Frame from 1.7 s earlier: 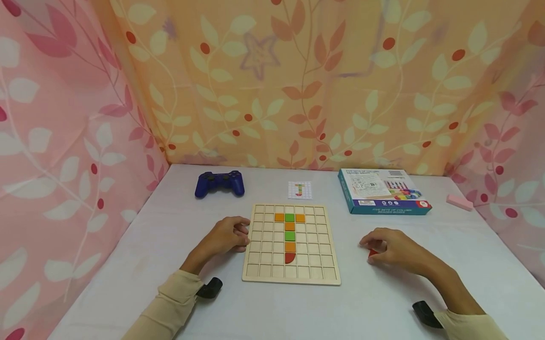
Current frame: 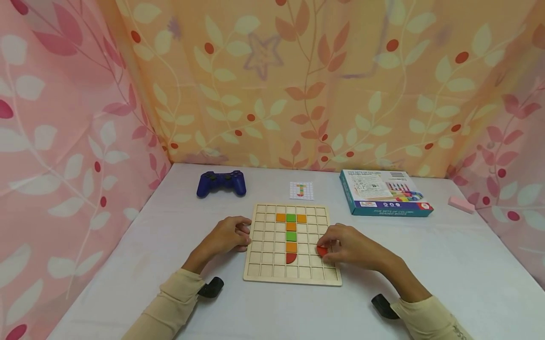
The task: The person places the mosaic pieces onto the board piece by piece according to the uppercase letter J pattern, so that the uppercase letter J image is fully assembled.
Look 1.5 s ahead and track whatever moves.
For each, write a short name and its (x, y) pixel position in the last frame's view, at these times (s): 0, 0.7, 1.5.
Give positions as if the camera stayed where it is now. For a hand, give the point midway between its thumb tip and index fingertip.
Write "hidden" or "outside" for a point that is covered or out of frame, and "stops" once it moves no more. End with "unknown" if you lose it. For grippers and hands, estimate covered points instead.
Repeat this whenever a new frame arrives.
red quarter-circle mosaic piece: (322, 251) (287, 254) (279, 256)
right hand: (318, 256) (283, 259) (274, 262)

